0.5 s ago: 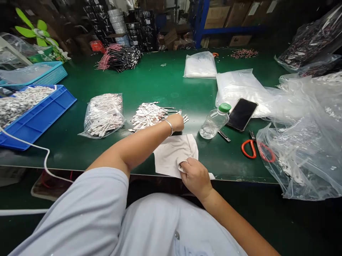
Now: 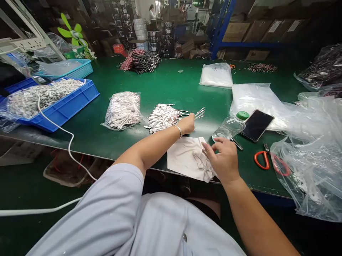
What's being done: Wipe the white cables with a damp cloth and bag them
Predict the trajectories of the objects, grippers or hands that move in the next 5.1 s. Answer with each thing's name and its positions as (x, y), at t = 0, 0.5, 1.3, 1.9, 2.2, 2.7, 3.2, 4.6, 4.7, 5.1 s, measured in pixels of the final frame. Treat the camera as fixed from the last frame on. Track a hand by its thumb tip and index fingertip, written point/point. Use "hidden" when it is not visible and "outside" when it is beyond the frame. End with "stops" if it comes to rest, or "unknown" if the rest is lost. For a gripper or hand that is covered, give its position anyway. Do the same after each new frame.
bunch of short white cables: (197, 114) (175, 130) (151, 132) (157, 136) (155, 141) (156, 144) (161, 183) (168, 185) (168, 185) (166, 186)
left hand: (192, 124)/(194, 121) (171, 136)/(172, 135) (147, 124)/(147, 126) (153, 136)/(154, 136) (154, 141)/(155, 140) (152, 144)/(158, 143) (166, 173)/(172, 180) (168, 181)/(173, 181) (168, 182)/(173, 183) (169, 181)/(173, 178)
right hand: (203, 145)/(209, 153) (161, 133)/(174, 112) (161, 150)/(163, 154) (153, 148)/(152, 148) (150, 153)/(147, 146) (145, 155)/(144, 151) (151, 193)/(150, 202) (164, 191)/(161, 195) (163, 193)/(160, 196) (160, 197)/(159, 198)

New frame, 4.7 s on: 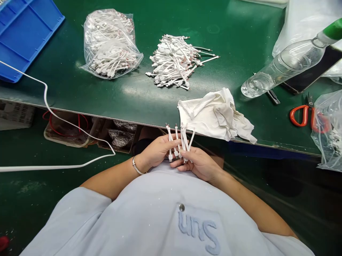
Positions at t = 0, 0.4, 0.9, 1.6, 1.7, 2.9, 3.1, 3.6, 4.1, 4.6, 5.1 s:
bunch of short white cables: (180, 144) (177, 145) (177, 143) (175, 132) (174, 131) (175, 115) (169, 99) (162, 117) (161, 122) (161, 124) (162, 115)
left hand: (184, 140)/(187, 142) (184, 140)/(187, 136) (189, 138)/(191, 135) (176, 120)/(182, 117) (176, 119)/(182, 116) (172, 101)/(181, 98) (167, 85)/(178, 82) (170, 117)/(181, 109) (161, 129)/(156, 108) (162, 135)/(154, 110) (171, 133)/(178, 135)
right hand: (176, 151)/(172, 154) (173, 155)/(171, 157) (174, 154)/(172, 158) (194, 131)/(191, 142) (194, 131)/(192, 142) (173, 133)/(174, 141) (176, 122)/(165, 140) (178, 114)/(153, 138) (175, 118)/(150, 132) (182, 117)/(149, 133) (191, 121)/(158, 136)

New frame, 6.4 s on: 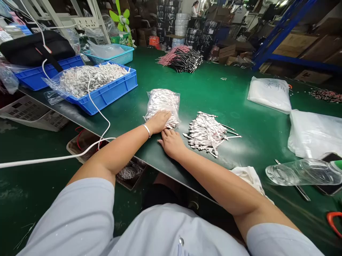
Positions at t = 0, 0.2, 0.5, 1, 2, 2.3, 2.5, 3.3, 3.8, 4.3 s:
small white wiping cloth: (252, 179) (252, 179) (252, 179) (252, 179) (252, 179) (252, 179) (252, 179) (259, 190) (289, 211) (320, 246)
left hand: (166, 124)/(171, 115) (168, 118)/(172, 112) (167, 117)/(169, 113) (167, 120)/(170, 114) (173, 117)/(170, 97) (173, 129)/(172, 116) (192, 133)/(189, 133) (213, 138)/(207, 139) (310, 206)/(300, 192) outside/(317, 225)
right hand: (158, 141)/(162, 134) (157, 141)/(162, 133) (161, 135)/(164, 133) (174, 111)/(170, 108) (152, 149)/(157, 134) (181, 171)/(180, 157) (216, 184)/(212, 180) (282, 194)/(273, 190) (335, 223)/(315, 211) (340, 244)/(305, 234)

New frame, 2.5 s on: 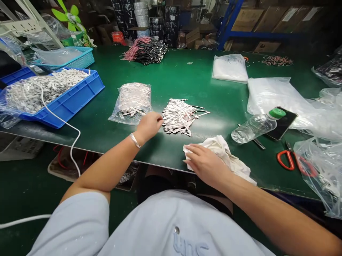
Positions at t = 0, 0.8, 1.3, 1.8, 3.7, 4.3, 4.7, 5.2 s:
small white wiping cloth: (229, 156) (226, 153) (244, 161) (261, 178) (281, 93) (206, 167) stops
single short white cable: hidden hidden hidden hidden (210, 164) (202, 163) stops
left hand: (161, 120)/(160, 122) (173, 119)/(171, 122) (245, 150)/(244, 143) (281, 165)/(252, 162) (201, 164)/(201, 159) (199, 162)/(199, 164) stops
right hand: (187, 159)/(185, 157) (237, 150)/(233, 149) (264, 158)/(255, 154) (264, 170)/(248, 173) (263, 103)/(282, 112) (214, 170)/(208, 171) (215, 167)/(207, 169) (214, 166)/(208, 169)

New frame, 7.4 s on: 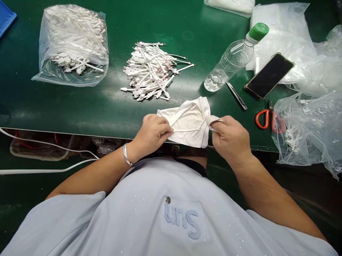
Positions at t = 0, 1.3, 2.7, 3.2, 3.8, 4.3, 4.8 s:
small white wiping cloth: (213, 121) (196, 134) (222, 133) (205, 131) (196, 143) (186, 135) (192, 133)
single short white cable: (184, 131) (180, 133) (184, 132) (186, 135) (171, 131) (161, 132) (165, 132)
left hand: (172, 131)/(172, 133) (170, 132)/(171, 132) (171, 132)/(171, 133) (173, 134)/(175, 133) (164, 125)/(161, 130) (148, 127)/(147, 130) (152, 136)/(152, 128)
right hand: (215, 128)/(205, 127) (203, 136)/(193, 140) (224, 138)/(215, 136) (200, 137)/(200, 137) (188, 136)/(197, 148) (178, 137)/(189, 146) (184, 134)/(182, 131)

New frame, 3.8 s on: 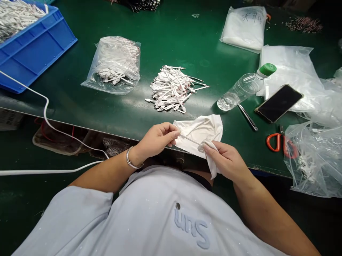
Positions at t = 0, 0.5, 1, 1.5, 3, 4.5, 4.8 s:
small white wiping cloth: (210, 153) (201, 145) (207, 144) (205, 135) (216, 133) stops
single short white cable: (189, 139) (180, 139) (183, 140) (164, 129) (170, 128) (149, 124) (149, 124)
black smartphone: (278, 104) (278, 104) (278, 104) (278, 104) (278, 104) hidden (220, 118)
left hand: (185, 133)/(179, 137) (171, 133)/(167, 135) (173, 141)/(172, 134) (160, 129)/(159, 128) (163, 124)/(160, 133) (162, 131)/(163, 117) (207, 158)/(215, 131)
right hand: (203, 145)/(210, 159) (194, 145)/(203, 155) (199, 143)/(197, 141) (201, 137)/(205, 147) (187, 130)/(183, 132) unknown

